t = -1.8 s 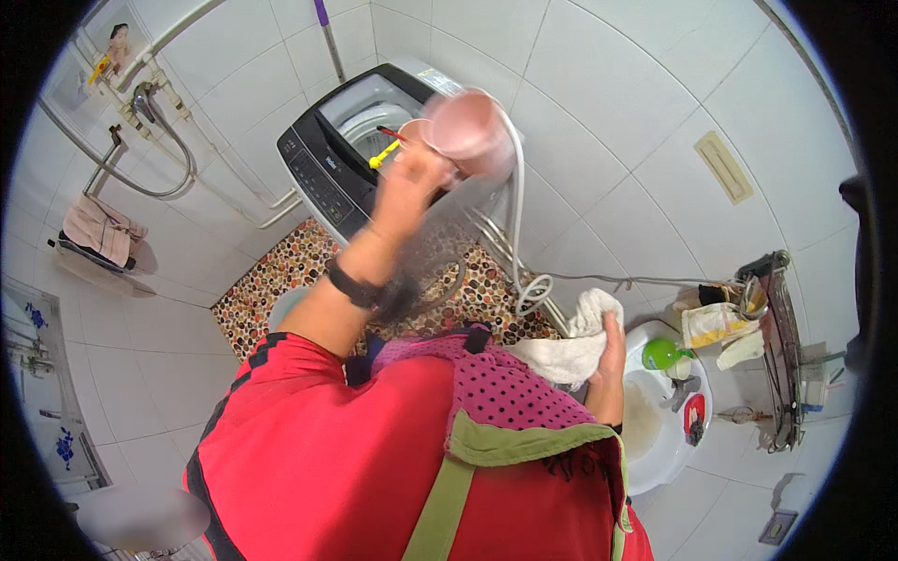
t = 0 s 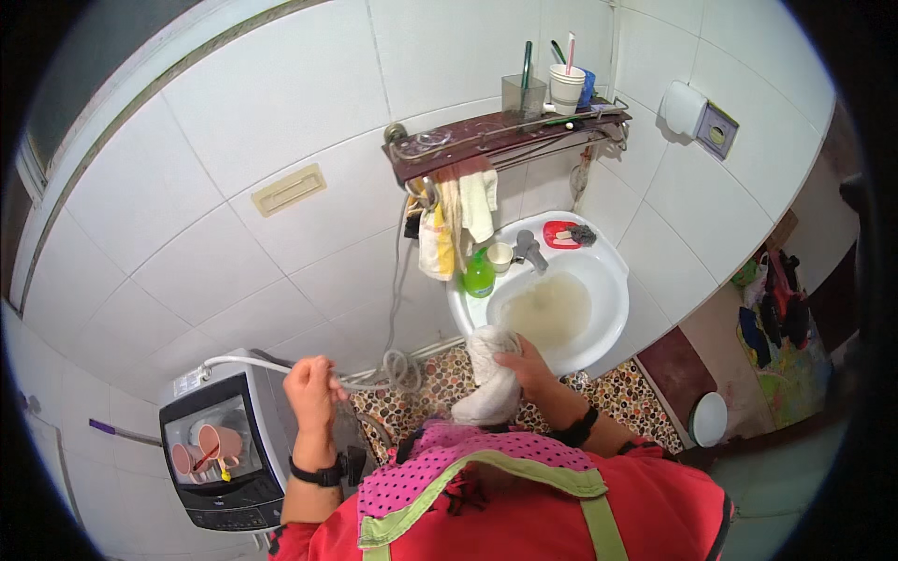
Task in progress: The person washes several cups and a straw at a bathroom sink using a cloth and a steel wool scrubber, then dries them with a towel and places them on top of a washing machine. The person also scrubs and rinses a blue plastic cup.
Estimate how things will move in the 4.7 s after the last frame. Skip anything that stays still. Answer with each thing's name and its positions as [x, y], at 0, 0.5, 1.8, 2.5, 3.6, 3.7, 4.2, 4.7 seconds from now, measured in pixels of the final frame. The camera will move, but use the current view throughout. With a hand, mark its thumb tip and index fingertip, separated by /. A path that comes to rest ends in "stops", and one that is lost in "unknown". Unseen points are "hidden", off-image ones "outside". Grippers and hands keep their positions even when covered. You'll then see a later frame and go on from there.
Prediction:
white towel: [490, 376] [574, 355] [463, 386] [444, 395] [432, 362] [437, 356] [439, 385] [451, 383]
clear gray square cup: [523, 98] [523, 98] [416, 351] [399, 371] [408, 334] [400, 341] [408, 346] [404, 351]
dark green toothbrush: [526, 70] [526, 70] [353, 333] [405, 328] [385, 322] [379, 309] [381, 303] [406, 302]
left hand: [321, 364]/[323, 356] [519, 111]/[465, 80] [412, 378]/[398, 316] [405, 400]/[380, 339] [413, 365]/[372, 332] [425, 362]/[375, 325] [383, 364]/[372, 304] [421, 372]/[376, 314]
right hand: [494, 359]/[485, 336] [583, 342]/[573, 320] [426, 285]/[382, 314] [416, 304]/[390, 308] [439, 316]/[415, 301] [436, 319]/[418, 301] [429, 308]/[403, 301] [432, 294]/[402, 304]

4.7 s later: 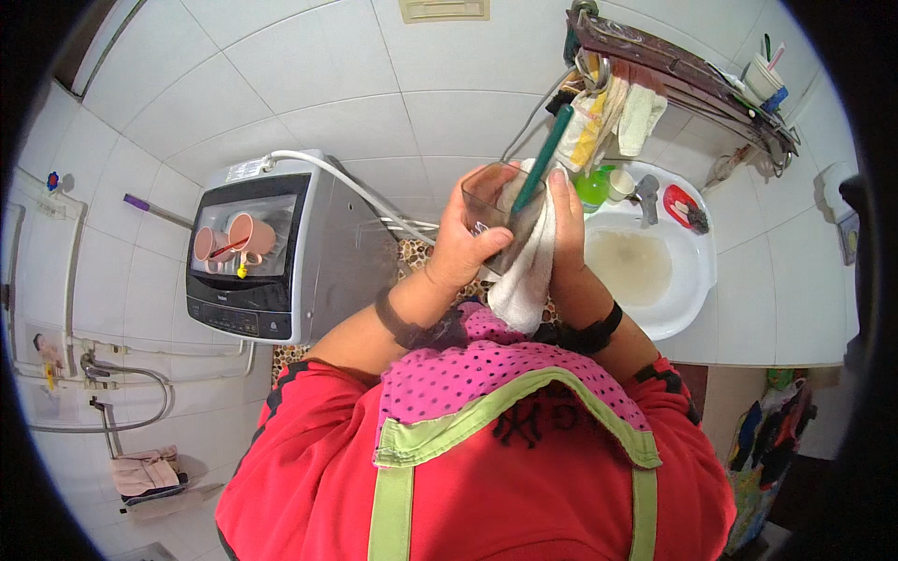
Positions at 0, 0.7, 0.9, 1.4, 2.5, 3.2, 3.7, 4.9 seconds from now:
white towel: [528, 273] [514, 304] [528, 295] [523, 269] [495, 274] [509, 288] [507, 289] [503, 282]
clear gray square cup: [501, 213] [504, 236] [493, 253] [442, 247] [314, 207] [279, 187] [274, 189] [268, 198]
dark green toothbrush: [542, 160] [498, 189] [461, 226] [404, 276] [289, 202] [251, 185] [249, 187] [251, 193]
left hand: [514, 244]/[491, 160] [518, 286]/[472, 180] [513, 288]/[469, 191] [478, 271]/[423, 204] [341, 209]/[304, 196] [300, 183]/[264, 190] [293, 186]/[260, 195] [305, 214]/[288, 207]
right hand: [559, 173]/[521, 166] [508, 216]/[491, 220] [529, 208]/[514, 221] [550, 212]/[516, 225] [509, 221]/[488, 230] [529, 240]/[512, 246] [526, 243]/[508, 248] [521, 236]/[502, 245]

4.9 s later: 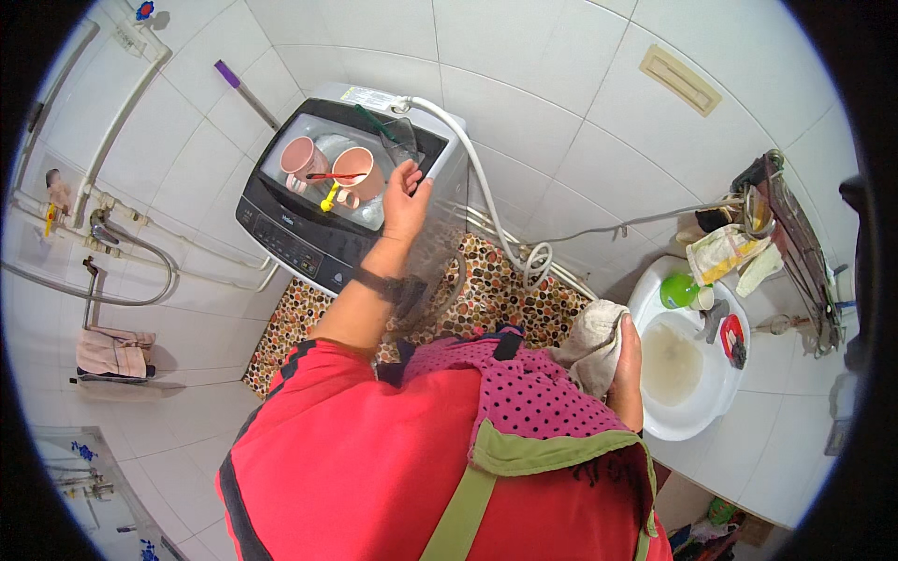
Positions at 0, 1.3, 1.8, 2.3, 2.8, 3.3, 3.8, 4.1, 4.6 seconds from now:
white towel: [593, 345] [575, 337] [572, 336] [570, 335] [570, 323] [570, 320] [571, 319] [567, 321] [570, 326]
dark green toothbrush: [379, 128] [351, 80] [370, 104] [391, 120] stops
red toothbrush: [334, 175] [334, 175] [334, 175] [334, 175] [341, 174] [323, 160] [264, 178] [283, 180] [276, 182]
left hand: [428, 181]/[411, 162] [313, 67]/[312, 76] [349, 105]/[346, 109] [353, 107]/[356, 111] [319, 171]/[320, 154] [295, 157]/[295, 149] [257, 198]/[258, 198] [276, 197]/[278, 199] [269, 201]/[263, 201]
right hand: [631, 315]/[606, 310] [607, 307]/[583, 305] unknown

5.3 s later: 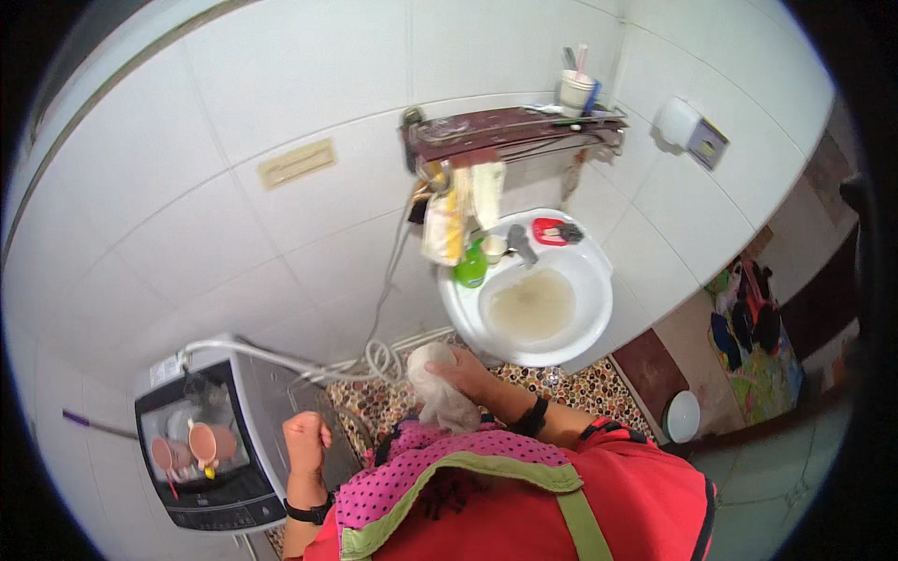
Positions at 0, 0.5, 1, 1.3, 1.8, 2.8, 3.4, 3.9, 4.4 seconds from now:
white towel: [439, 386] [574, 373] [600, 376] [598, 377] [589, 365] [496, 361] [478, 363] [485, 369] [490, 377]
white paper cup: [574, 93] [574, 93] [574, 93] [564, 93] [595, 112] [396, 347] [194, 367] [163, 396] [165, 412]
pink toothbrush: [581, 60] [581, 60] [581, 60] [576, 62] [612, 80] [429, 348] [175, 333] [140, 369] [145, 387]
left hand: [314, 409]/[324, 435] [484, 290]/[486, 276] [560, 102]/[547, 76] [560, 92]/[547, 78] [574, 125]/[568, 110] [394, 374]/[386, 361] [204, 382]/[193, 384] [166, 397]/[160, 405] [171, 413]/[165, 418]
right hand: [430, 365]/[421, 360] [589, 347]/[581, 335] [615, 359]/[606, 350] [610, 359]/[601, 353] [598, 344]/[589, 336] [496, 345]/[487, 337] [484, 350]/[475, 341] [488, 361]/[480, 351] [493, 370]/[486, 358]

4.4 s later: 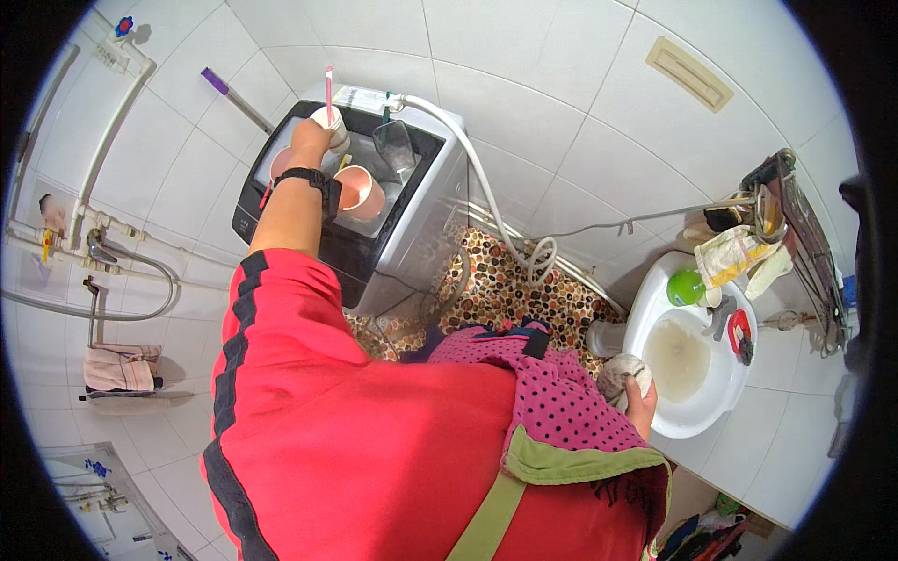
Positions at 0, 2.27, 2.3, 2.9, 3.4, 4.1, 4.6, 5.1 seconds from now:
white towel: [622, 380] [663, 468] [663, 468] [687, 464] [678, 434] [635, 382] [622, 374] [626, 374]
blue plastic cup: [849, 290] [850, 282] [850, 281] hidden [693, 407] [621, 344] [619, 339] [632, 343]
green and black toothbrush: hidden [856, 233] [856, 231] hidden [677, 433] [606, 355] [542, 304] [371, 255]
left hand: [332, 133]/[320, 133] [844, 279]/[836, 261] [844, 278]/[836, 261] [848, 300]/[842, 298] [662, 403]/[667, 395] [576, 371]/[597, 335] [488, 294]/[496, 286] [364, 267]/[361, 259]
right hand: [631, 380]/[634, 363] [672, 465]/[672, 452] [672, 465]/[672, 453] [706, 456]/[704, 438] [708, 390]/[684, 366] [642, 331]/[617, 318] [641, 325]/[617, 317] [658, 328]/[628, 325]

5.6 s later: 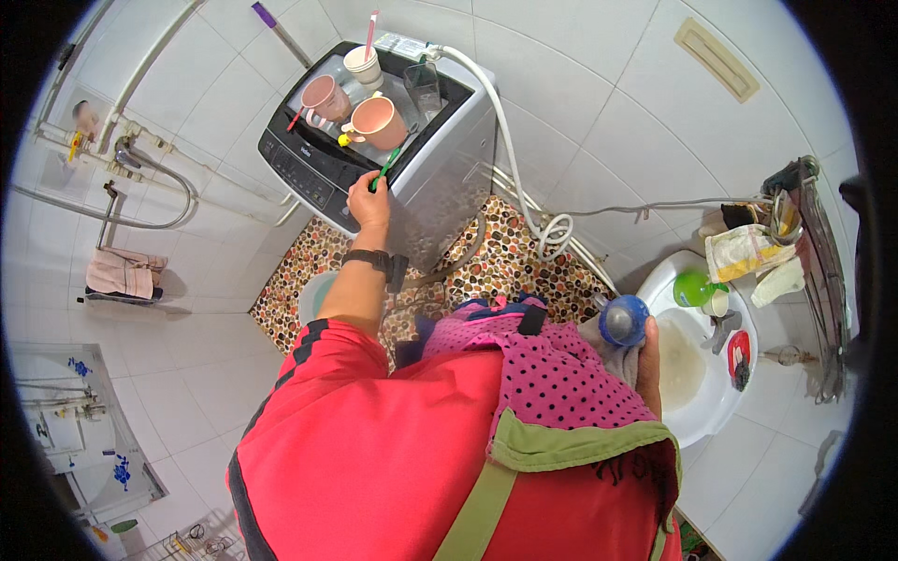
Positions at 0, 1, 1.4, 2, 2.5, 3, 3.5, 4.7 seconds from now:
white towel: [612, 351] [615, 354] [596, 329] [592, 258] [481, 77] [469, 86] stops
blue plastic cup: [623, 321] [616, 302] [570, 279] [420, 293] [382, 319] [398, 287] [488, 249] [477, 380]
steel wool scrubber: [739, 376] [739, 376] [739, 376] [739, 376] [739, 376] [739, 376] [739, 376] [689, 386]
left hand: [382, 178]/[377, 175] [591, 316]/[612, 263] [564, 254]/[578, 261] [402, 258]/[439, 271] [370, 292]/[395, 296] [392, 255]/[415, 270] [495, 220]/[511, 247] [470, 354]/[493, 364]
right hand: [656, 319]/[625, 307] [648, 295]/[613, 284] [608, 294]/[593, 275] [594, 219]/[589, 203] [476, 61]/[480, 42] [519, 165]/[518, 155] [604, 408]/[604, 401] [687, 395]/[698, 389]

